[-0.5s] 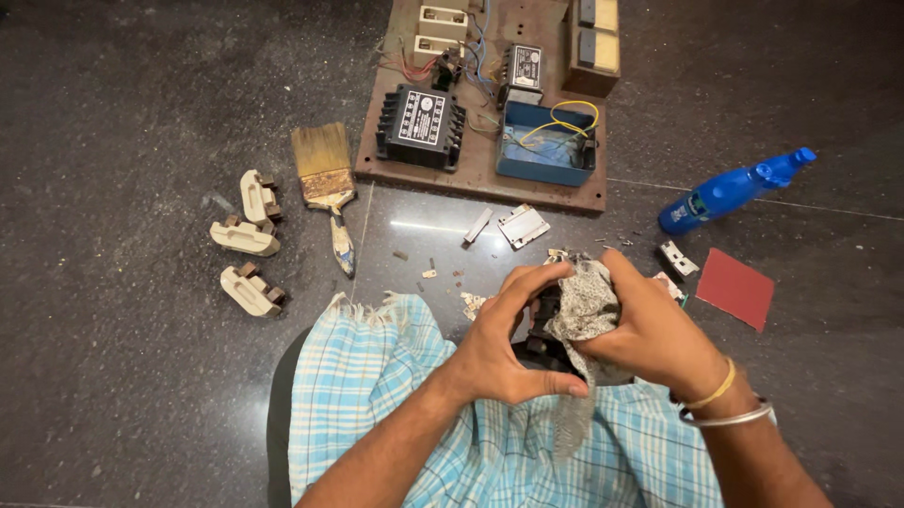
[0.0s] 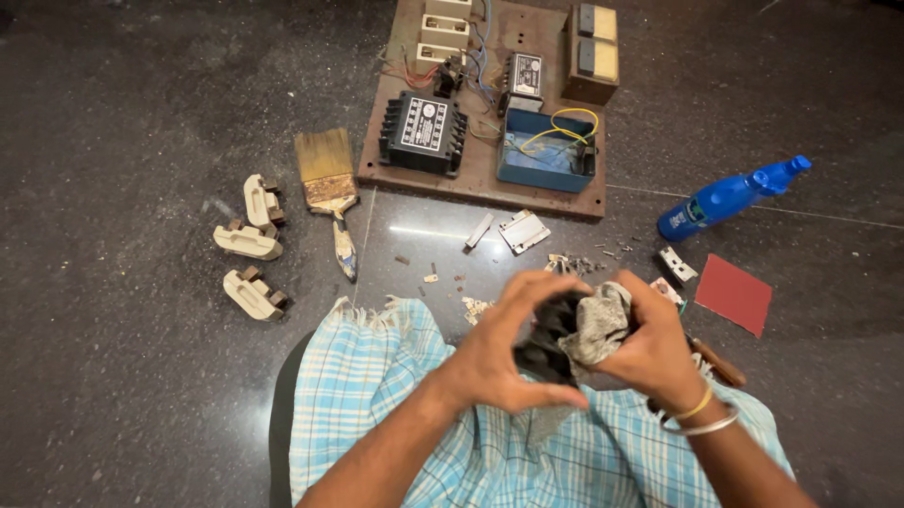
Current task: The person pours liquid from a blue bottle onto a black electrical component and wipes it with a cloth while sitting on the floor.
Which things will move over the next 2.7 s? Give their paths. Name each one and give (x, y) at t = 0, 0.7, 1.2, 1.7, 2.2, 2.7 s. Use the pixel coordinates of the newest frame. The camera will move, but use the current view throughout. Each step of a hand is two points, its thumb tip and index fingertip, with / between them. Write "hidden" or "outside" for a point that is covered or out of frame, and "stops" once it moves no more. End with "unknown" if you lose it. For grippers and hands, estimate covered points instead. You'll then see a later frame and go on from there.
black electrical component: (555, 340) (573, 350) (564, 359) (592, 336) (569, 327) (565, 330)
dirty grey cloth: (600, 325) (640, 327) (604, 331) (679, 321) (601, 314) (601, 313)
left hand: (582, 407)/(568, 283) (587, 420)/(572, 298) (586, 416)/(590, 316) (598, 400)/(585, 332) (573, 354)/(594, 338) (563, 363)/(592, 329)
right hand: (564, 357)/(584, 310) (617, 343)/(600, 296) (584, 351)/(582, 296) (689, 349)/(637, 301) (580, 351)/(582, 300) (589, 338)/(578, 301)

